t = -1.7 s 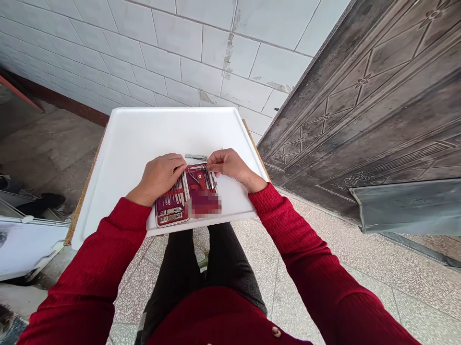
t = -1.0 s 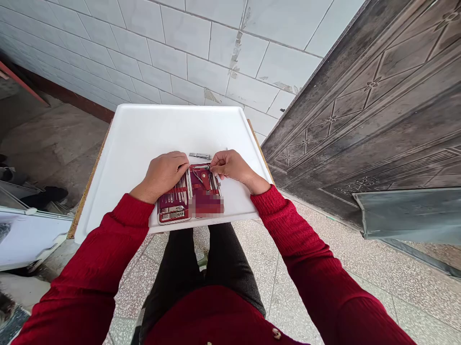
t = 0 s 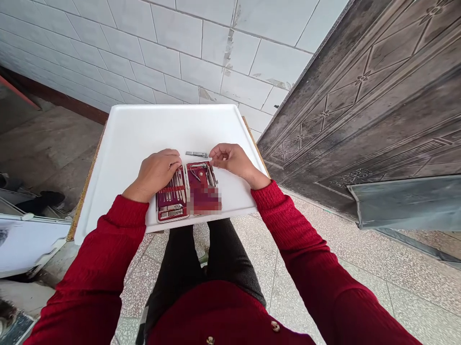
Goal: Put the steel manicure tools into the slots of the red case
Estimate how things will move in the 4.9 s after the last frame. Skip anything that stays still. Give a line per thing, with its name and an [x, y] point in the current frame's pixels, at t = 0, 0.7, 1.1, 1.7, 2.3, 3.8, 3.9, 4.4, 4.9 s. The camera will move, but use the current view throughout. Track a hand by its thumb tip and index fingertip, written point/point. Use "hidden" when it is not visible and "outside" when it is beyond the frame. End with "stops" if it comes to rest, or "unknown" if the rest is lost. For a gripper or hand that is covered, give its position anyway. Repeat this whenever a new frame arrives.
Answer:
large steel nail clipper: [197, 153] [197, 153] [197, 153] [197, 153] [195, 155] [193, 186] stops
right hand: [208, 166]/[211, 162] [212, 195]/[201, 177] [208, 170]/[207, 168] [207, 170]/[207, 166] [201, 156]/[201, 157] [199, 195]/[200, 192] [196, 192]/[198, 189] [192, 189]/[193, 188] [196, 198]/[191, 188]

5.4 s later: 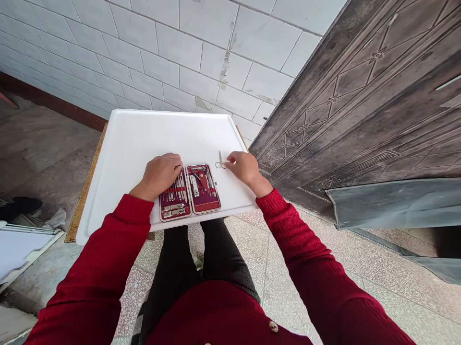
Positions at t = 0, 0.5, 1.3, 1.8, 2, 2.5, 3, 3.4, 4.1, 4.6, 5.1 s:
small steel scissors: [220, 162] [221, 161] [218, 159] [212, 203] [212, 210] [208, 209] [205, 208] [204, 202] [204, 200] [208, 197] [208, 197]
left hand: [180, 165]/[182, 171] [180, 164]/[181, 171] [180, 165]/[182, 171] [179, 164]/[182, 171] [180, 165]/[182, 171] [180, 165]/[182, 171] [181, 165]/[182, 173] [181, 165]/[183, 172] [181, 165]/[183, 171] [178, 164]/[182, 168] [165, 214]/[163, 204]
right hand: [225, 164]/[226, 163] [230, 163]/[227, 165] [225, 165]/[225, 164] [217, 208]/[220, 204] [216, 215]/[219, 212] [210, 213]/[215, 210] [207, 213]/[209, 210] [210, 204]/[210, 205] [211, 199]/[207, 202] [217, 208]/[214, 203] [216, 208]/[213, 204]

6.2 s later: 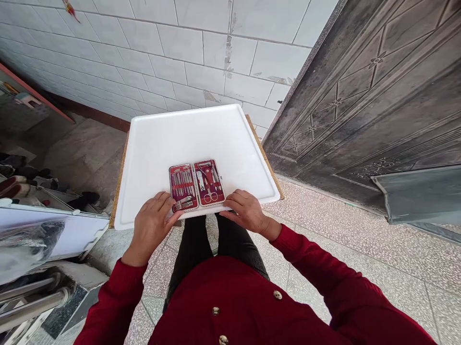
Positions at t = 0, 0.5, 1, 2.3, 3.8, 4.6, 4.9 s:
red manicure case: [196, 186] [198, 177] [199, 171] [194, 176] stops
pair of small steel nail clippers: [184, 203] [184, 203] [184, 203] [184, 203] [194, 168] [180, 150] [180, 149]
white plastic tray: [193, 156] [194, 158] [196, 157] [190, 161] [185, 162] stops
left hand: [181, 211]/[176, 203] [188, 199]/[180, 196] [184, 187]/[179, 180] [170, 161]/[176, 160] [170, 163]/[177, 164] [167, 161]/[175, 164] [164, 162]/[172, 164]
right hand: [219, 214]/[223, 208] [220, 213]/[223, 209] [220, 211]/[223, 207] [208, 199]/[209, 200] [199, 170]/[201, 168] [184, 156]/[184, 157] [181, 166]/[177, 169]

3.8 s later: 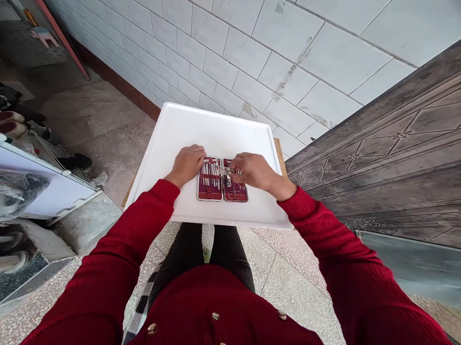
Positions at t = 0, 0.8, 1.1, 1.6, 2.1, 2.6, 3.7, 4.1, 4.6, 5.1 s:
pair of small steel nail clippers: [225, 171] [212, 148] stops
thin steel manicure tool: hidden hidden hidden hidden hidden hidden hidden [202, 169] [204, 164] [212, 147]
right hand: [231, 174]/[233, 173] [218, 155]/[216, 156] [212, 165]/[206, 166] [208, 167]/[203, 170] [208, 163]/[207, 166] [203, 166]/[206, 163] [202, 166]/[201, 165] [204, 166]/[205, 168] [203, 160]/[207, 160] [209, 138]/[210, 140]

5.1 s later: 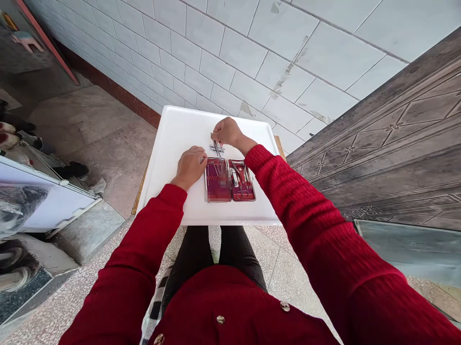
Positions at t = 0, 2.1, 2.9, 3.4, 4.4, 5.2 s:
thin steel manicure tool: hidden [210, 169] [210, 155] [208, 154] hidden hidden
right hand: [214, 139]/[216, 141] [201, 170]/[203, 162] [211, 151]/[212, 154] [209, 152]/[208, 153] [221, 174]/[222, 180] [218, 173]/[217, 176]

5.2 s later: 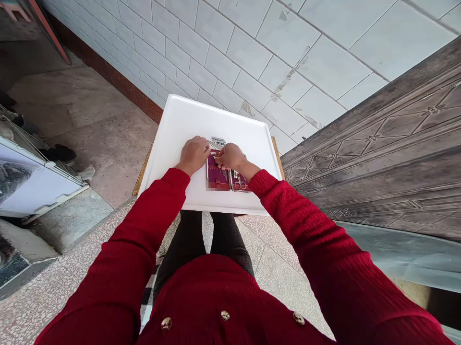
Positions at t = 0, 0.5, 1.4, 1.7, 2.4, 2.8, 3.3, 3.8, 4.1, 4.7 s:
thin steel manicure tool: [220, 167] [221, 168] [219, 160] [216, 144] hidden hidden hidden hidden hidden hidden
thin steel manicure tool: hidden hidden hidden hidden hidden [223, 167] [223, 162] [211, 139] [216, 144] [216, 144]
right hand: [219, 163]/[219, 166] [218, 165]/[219, 166] [215, 154]/[218, 154] [219, 145]/[222, 147] [221, 158]/[223, 163] [222, 161]/[219, 161] [219, 160]/[221, 162] [217, 142]/[214, 143] [221, 150]/[221, 155] [225, 164]/[221, 163]

